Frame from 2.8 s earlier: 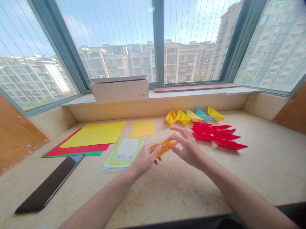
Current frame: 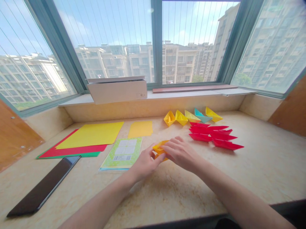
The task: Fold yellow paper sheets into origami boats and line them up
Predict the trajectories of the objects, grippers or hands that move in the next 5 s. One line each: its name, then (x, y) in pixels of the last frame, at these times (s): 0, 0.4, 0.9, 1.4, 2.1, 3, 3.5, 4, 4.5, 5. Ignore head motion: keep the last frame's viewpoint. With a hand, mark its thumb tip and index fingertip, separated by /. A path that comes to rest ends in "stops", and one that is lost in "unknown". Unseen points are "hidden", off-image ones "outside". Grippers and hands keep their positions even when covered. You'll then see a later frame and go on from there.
partly folded orange-yellow paper: (160, 149) (164, 149) (163, 155) (162, 154) (163, 149) (162, 148) (161, 148) (164, 148) (163, 149) (163, 151)
left hand: (167, 154)/(165, 149) (160, 150)/(158, 137) (158, 155)/(163, 155) (159, 156)/(161, 157) (158, 153)/(161, 149) (158, 151)/(161, 149) (157, 150)/(160, 147) (159, 153)/(164, 150) (158, 153)/(162, 151) (159, 154)/(162, 152)
right hand: (163, 156)/(165, 154) (167, 150)/(171, 152) (164, 157)/(166, 156) (167, 154)/(169, 158) (167, 150)/(168, 152) (168, 149)/(167, 151) (167, 151)/(161, 148) (170, 151)/(164, 151) (169, 152)/(166, 153) (166, 154)/(166, 155)

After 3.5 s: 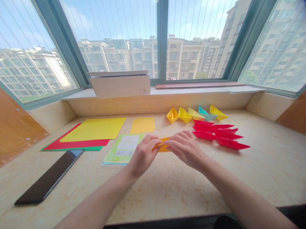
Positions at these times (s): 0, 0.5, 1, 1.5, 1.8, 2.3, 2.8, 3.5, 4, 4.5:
left hand: (159, 146)/(163, 144) (162, 150)/(167, 146) (161, 150)/(165, 147) (162, 151)/(165, 149) (161, 151)/(165, 149) (163, 153)/(166, 151) (162, 151)/(165, 150) (163, 148)/(166, 146) stops
right hand: (170, 147)/(164, 145) (173, 148)/(167, 148) (172, 148)/(169, 149) (169, 151)/(169, 152) (169, 150)/(169, 152) (170, 148)/(170, 152) (169, 150)/(167, 150) (168, 149)/(166, 147) (168, 148)/(169, 149) (169, 148)/(168, 149)

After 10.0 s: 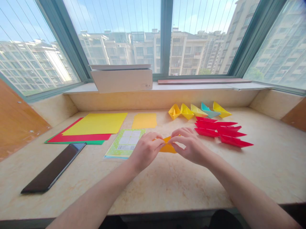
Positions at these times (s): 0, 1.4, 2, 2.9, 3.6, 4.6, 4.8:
left hand: (164, 145)/(165, 145) (163, 146)/(163, 149) (162, 146)/(162, 150) (163, 144)/(165, 146) (163, 145)/(165, 146) (166, 148)/(166, 150) (166, 148)/(168, 150)

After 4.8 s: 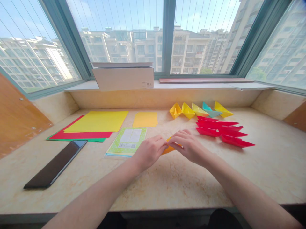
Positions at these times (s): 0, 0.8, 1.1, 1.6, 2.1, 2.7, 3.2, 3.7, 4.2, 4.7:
left hand: (167, 146)/(169, 148) (167, 145)/(168, 146) (167, 145)/(167, 147) (166, 144)/(164, 146) (166, 143)/(165, 142) (166, 143)/(165, 144) (165, 145)/(166, 146) stops

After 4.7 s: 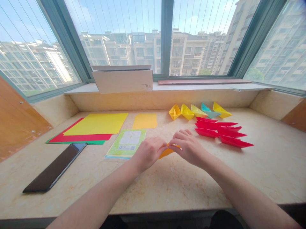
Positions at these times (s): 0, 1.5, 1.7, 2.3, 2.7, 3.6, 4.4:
partly folded orange-yellow paper: (167, 149) (167, 144) (166, 146) (166, 146) (167, 146) (167, 145) (167, 143)
left hand: (167, 148)/(167, 149) (162, 146)/(162, 143) (162, 146)/(162, 148) (162, 146)/(162, 149) (164, 145)/(163, 148) (163, 145)/(164, 145) (160, 143)/(162, 145)

